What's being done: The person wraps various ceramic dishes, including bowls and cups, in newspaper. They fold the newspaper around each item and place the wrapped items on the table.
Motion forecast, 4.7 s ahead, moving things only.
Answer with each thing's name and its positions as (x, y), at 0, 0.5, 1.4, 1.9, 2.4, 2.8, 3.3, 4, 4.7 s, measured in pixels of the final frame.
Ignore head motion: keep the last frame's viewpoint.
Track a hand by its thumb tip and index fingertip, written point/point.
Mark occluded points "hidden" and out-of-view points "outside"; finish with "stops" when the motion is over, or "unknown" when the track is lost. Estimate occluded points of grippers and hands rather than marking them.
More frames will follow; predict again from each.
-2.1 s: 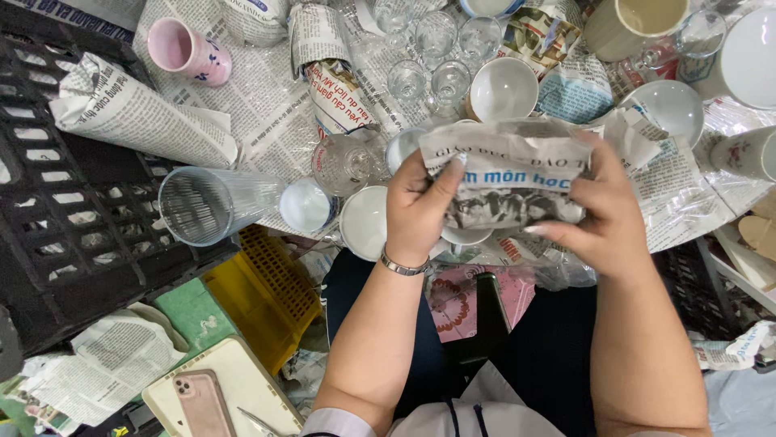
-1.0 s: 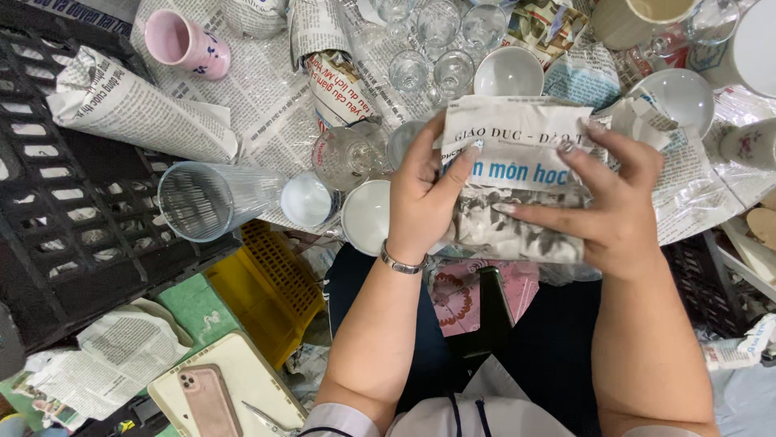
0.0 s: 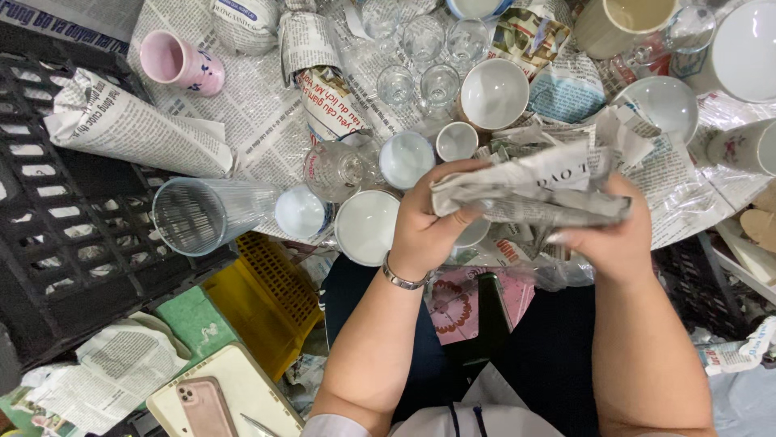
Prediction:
folded newspaper sheet with blue headline: (533, 192) (579, 254) (525, 239) (523, 198) (508, 184) (506, 175) (510, 209) hidden hidden
newspaper sheet with red headline: (332, 103) (332, 103) (332, 103) (332, 103) (332, 103) (332, 103) (332, 103) (315, 108) (320, 87)
left hand: (481, 206)/(464, 160) (484, 222)/(489, 215) (486, 211)/(486, 185) (491, 205)/(481, 185) (494, 206)/(480, 174) (495, 204)/(480, 173) (485, 185)/(476, 176) (391, 242)/(375, 221) (401, 218)/(394, 199)
right hand: (556, 241)/(565, 173) (593, 268)/(565, 225) (539, 224)/(529, 204) (525, 190)/(542, 168) (513, 189)/(523, 171) (506, 196)/(512, 165) (518, 194)/(530, 171) (378, 120)/(332, 86) (355, 66)/(323, 50)

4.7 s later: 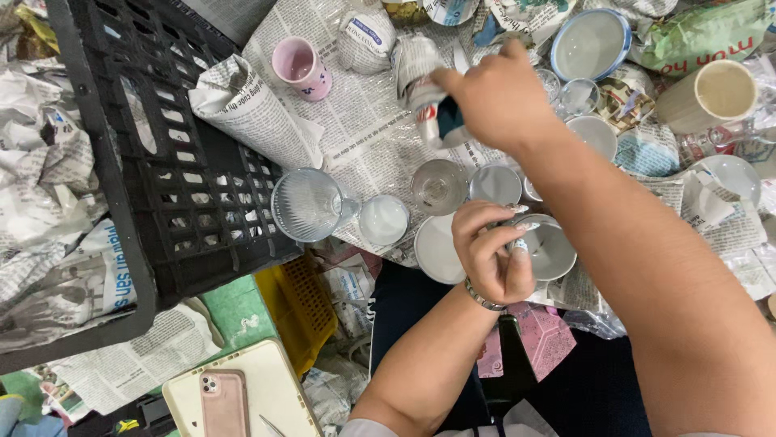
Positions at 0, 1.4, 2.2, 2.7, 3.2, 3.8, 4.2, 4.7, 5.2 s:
newspaper sheet with red headline: (432, 112) (594, 253) (598, 228) (601, 228) (624, 195) (634, 189) (607, 161) (617, 158) (626, 147)
blue ribbed ceramic cup: (450, 118) hidden hidden (579, 228) (551, 233) (588, 245) outside outside outside
left hand: (521, 248)/(515, 228) (587, 277)/(571, 177) (569, 281)/(540, 179) (544, 238)/(522, 183) (491, 203)/(547, 193) (501, 211)/(545, 204) (484, 196)/(522, 172) (489, 189)/(525, 166) (489, 192)/(528, 166)
right hand: (468, 99)/(441, 79) (596, 266)/(625, 241) (628, 282)/(647, 235) (725, 277)/(664, 235) (741, 247)/(698, 220) (613, 253)/(631, 236) (735, 262)/(750, 243) (667, 169)/(693, 125) (713, 169)/(768, 104)

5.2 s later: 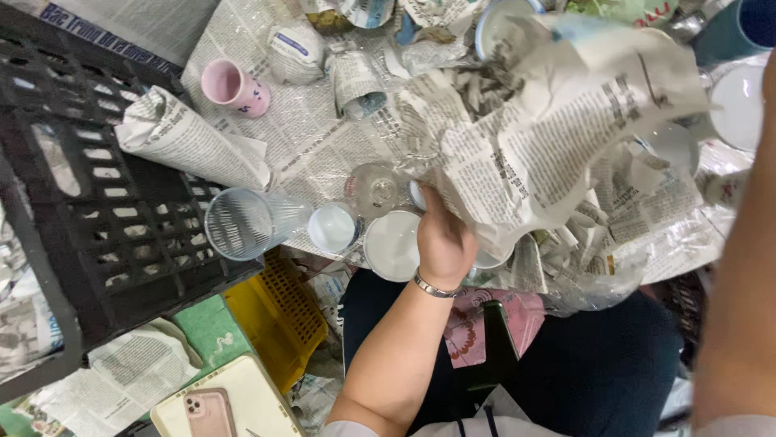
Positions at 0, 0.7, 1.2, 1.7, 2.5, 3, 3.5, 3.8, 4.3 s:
newspaper sheet with red headline: (546, 134) (636, 358) outside outside outside (572, 426) (571, 422) (575, 433) (585, 434)
left hand: (429, 189)/(463, 161) (578, 405)/(594, 344) outside outside outside (518, 410)/(519, 367) (509, 380)/(505, 376) (532, 418)/(523, 357) outside
right hand: (620, 147)/(656, 82) (629, 420)/(633, 387) outside outside outside outside outside/(628, 433) (631, 436)/(626, 427) (627, 436)/(652, 428)

